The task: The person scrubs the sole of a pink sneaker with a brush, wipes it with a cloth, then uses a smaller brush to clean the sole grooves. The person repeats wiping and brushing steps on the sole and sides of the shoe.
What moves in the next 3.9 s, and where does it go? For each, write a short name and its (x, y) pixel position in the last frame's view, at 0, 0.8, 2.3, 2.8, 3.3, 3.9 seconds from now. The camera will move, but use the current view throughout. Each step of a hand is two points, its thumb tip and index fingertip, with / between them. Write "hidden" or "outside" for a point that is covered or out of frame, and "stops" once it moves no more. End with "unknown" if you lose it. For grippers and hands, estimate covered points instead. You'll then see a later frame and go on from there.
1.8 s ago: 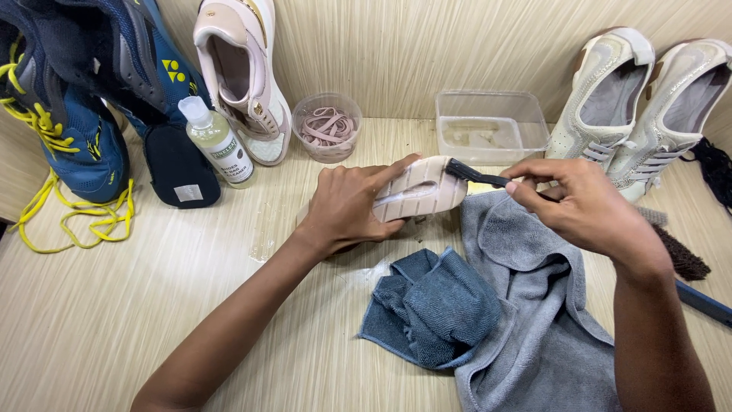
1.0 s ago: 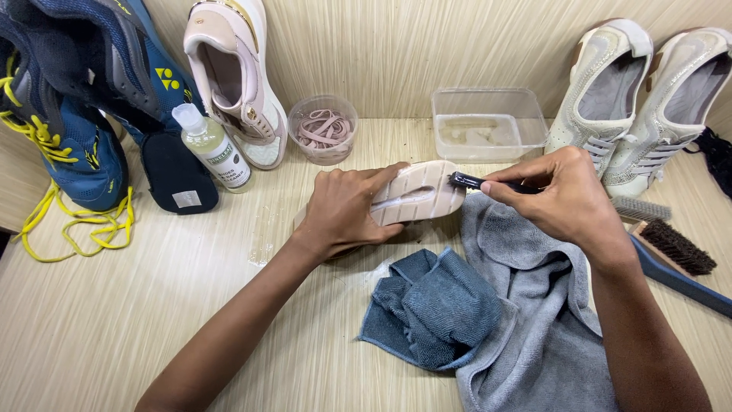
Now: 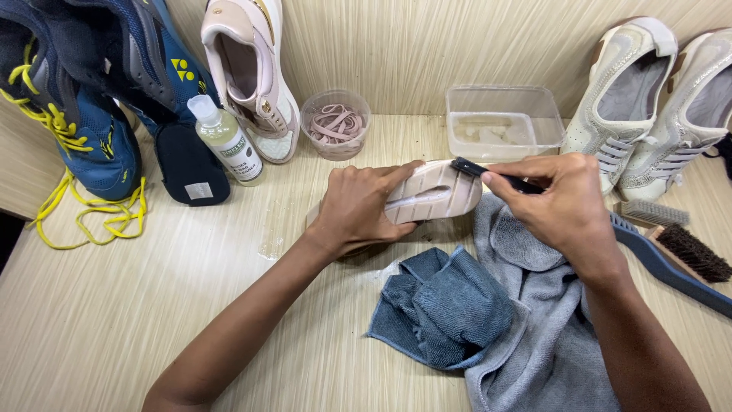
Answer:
small black brush: (515, 182) (530, 183) (540, 183) (506, 183) (526, 189) (502, 194)
left hand: (417, 228)/(420, 159) (422, 232)/(424, 164) (422, 233)/(425, 165) (417, 238)/(429, 172) (421, 234)/(426, 166) (416, 244)/(432, 175)
right hand: (484, 176)/(487, 166) (499, 176)/(501, 170) (508, 183)/(512, 171) (466, 180)/(467, 171) (496, 191)/(499, 181) (458, 189)/(454, 184)

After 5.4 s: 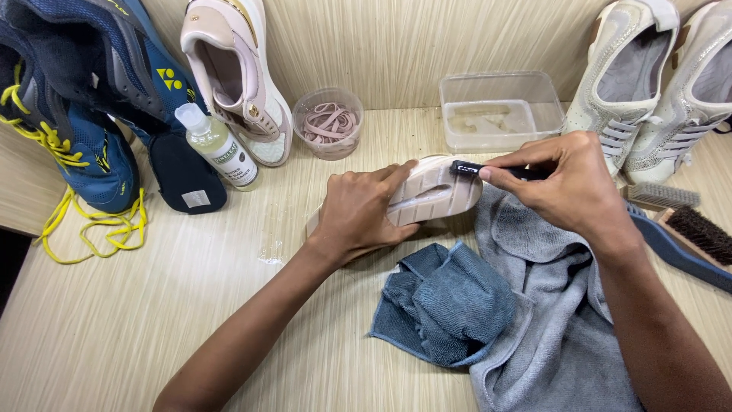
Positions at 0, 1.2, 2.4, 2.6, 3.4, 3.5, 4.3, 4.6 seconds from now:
small black brush: (517, 173) (522, 171) (500, 177) (529, 163) (521, 172) (494, 186) (504, 179) (505, 182)
right hand: (482, 174)/(486, 160) (482, 175)/(484, 160) (457, 178)/(457, 170) (491, 170)/(494, 156) (485, 176)/(489, 162) (451, 188)/(450, 181) (454, 180)/(458, 172) (453, 184)/(458, 175)

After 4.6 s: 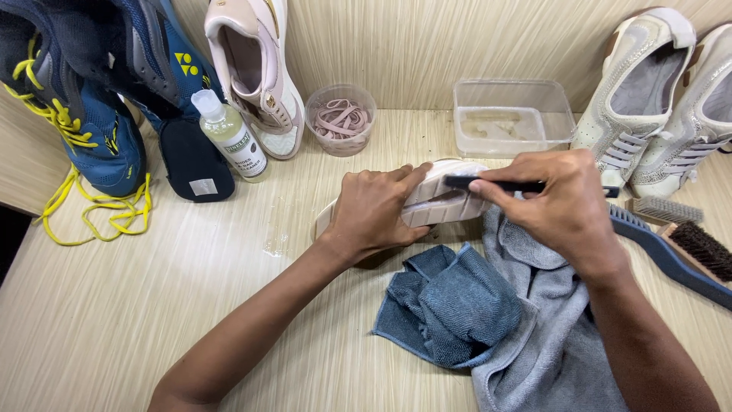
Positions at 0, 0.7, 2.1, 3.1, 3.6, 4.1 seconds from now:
small black brush: (522, 187) (546, 170) (498, 188) (534, 180) (546, 176) (510, 188)
right hand: (469, 186)/(475, 176) (498, 162)/(506, 152) (448, 186)/(453, 178) (494, 179)/(495, 172) (506, 176)/(510, 169) (460, 188)/(465, 179)

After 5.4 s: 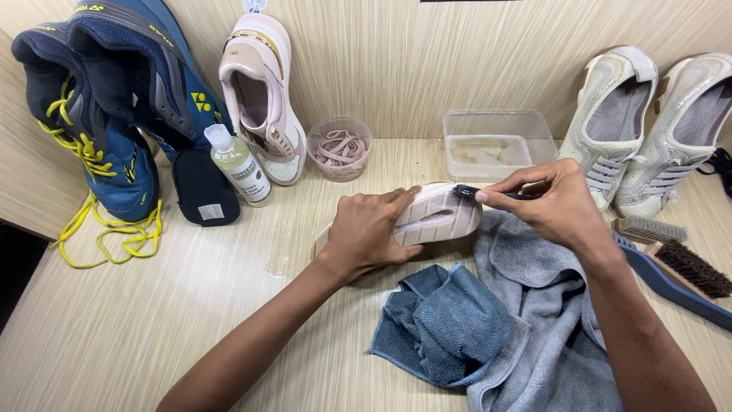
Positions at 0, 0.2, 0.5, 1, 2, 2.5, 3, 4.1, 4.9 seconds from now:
pink and white sneaker: (406, 223) (404, 226) (407, 224) (406, 225) (404, 218) (397, 214) (395, 214) (401, 215) (385, 223)
small black brush: (518, 196) (524, 197) (525, 192) (518, 196) (530, 173) (515, 199) stops
dark blue microfiber cloth: (444, 324) (444, 324) (444, 324) (444, 324) (444, 324) (444, 324) (436, 327) (418, 246) (413, 249)
left hand: (426, 253)/(417, 185) (427, 257)/(419, 188) (428, 253)/(418, 186) (427, 254)/(418, 185) (422, 244)/(412, 182) (410, 236)/(404, 177) (403, 239)/(403, 181) (390, 229)/(405, 180) (372, 258)/(404, 183)
right hand: (478, 196)/(484, 196) (482, 199)/(490, 197) (487, 194)/(494, 192) (476, 198)/(484, 196) (499, 168)/(502, 174) (498, 281)/(509, 220) (444, 325)/(448, 296) (417, 241)/(407, 217) (427, 226)/(426, 208)

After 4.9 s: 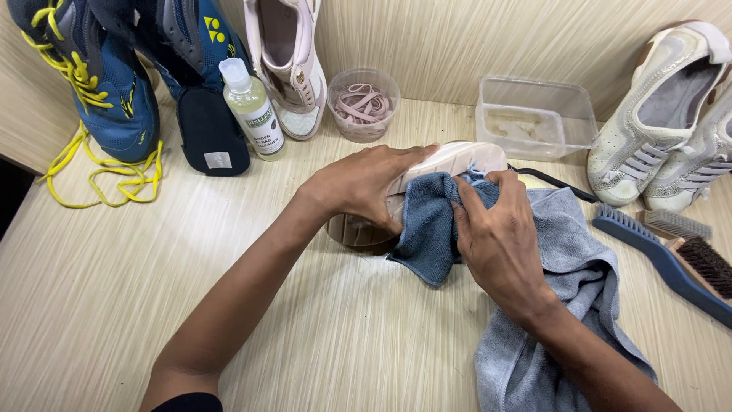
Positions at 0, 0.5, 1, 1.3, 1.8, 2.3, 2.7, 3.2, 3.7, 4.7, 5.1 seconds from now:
pink and white sneaker: (414, 191) (415, 192) (417, 191) (417, 192) (421, 194) (420, 193) (421, 192) (422, 196) (420, 196) (429, 201) (429, 199)
dark blue microfiber cloth: (440, 222) (434, 228) (463, 217) (440, 226) (423, 239) (456, 229) (458, 226) (452, 232) (468, 213) (478, 225) (469, 232)
left hand: (396, 227)/(439, 149) (395, 240)/(442, 150) (441, 213)/(441, 145) (423, 159)/(447, 147) (436, 173)/(453, 150) (433, 169)/(449, 149) (435, 173)/(447, 153) (436, 174)/(447, 155) (441, 175)/(447, 157) (446, 182)/(450, 162) (447, 183)/(455, 162)
right hand: (459, 199)/(458, 180) (438, 216)/(431, 194) (480, 190)/(484, 173) (424, 215)/(418, 202) (369, 250)/(360, 245) (487, 200)/(479, 181) (478, 198)/(465, 190) (453, 200)/(453, 189) (480, 157)/(476, 148) (515, 186)/(502, 155) (489, 225)/(494, 196)

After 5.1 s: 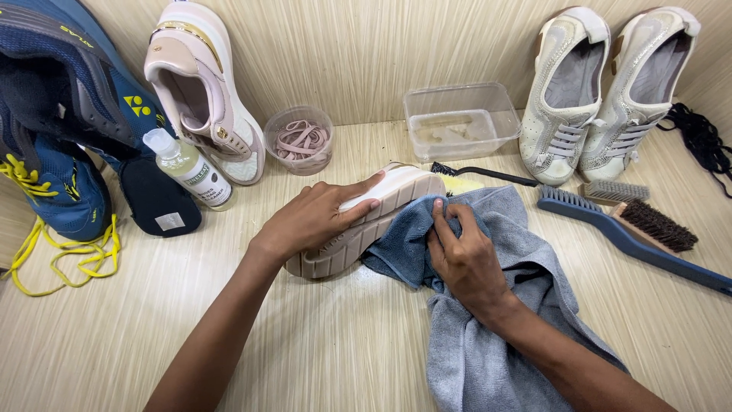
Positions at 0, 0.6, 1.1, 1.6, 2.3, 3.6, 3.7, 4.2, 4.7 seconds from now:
dark blue microfiber cloth: (416, 240) (417, 232) (423, 231) (421, 250) (422, 244) (419, 248) (420, 253) (412, 251) (399, 277)
left hand: (373, 202)/(384, 179) (374, 203)/(384, 181) (368, 203)/(380, 179) (366, 197)/(379, 175) (365, 201)/(379, 179) (393, 230)/(363, 186) (390, 228)/(360, 185) (376, 229)/(354, 182) (384, 241)/(357, 188)
right hand: (434, 230)/(431, 201) (441, 212)/(438, 183) (460, 199)/(454, 170) (408, 246)/(406, 216) (395, 236)/(398, 210) (444, 233)/(440, 217) (436, 244)/(428, 230) (418, 219)/(438, 178) (418, 257)/(404, 238)

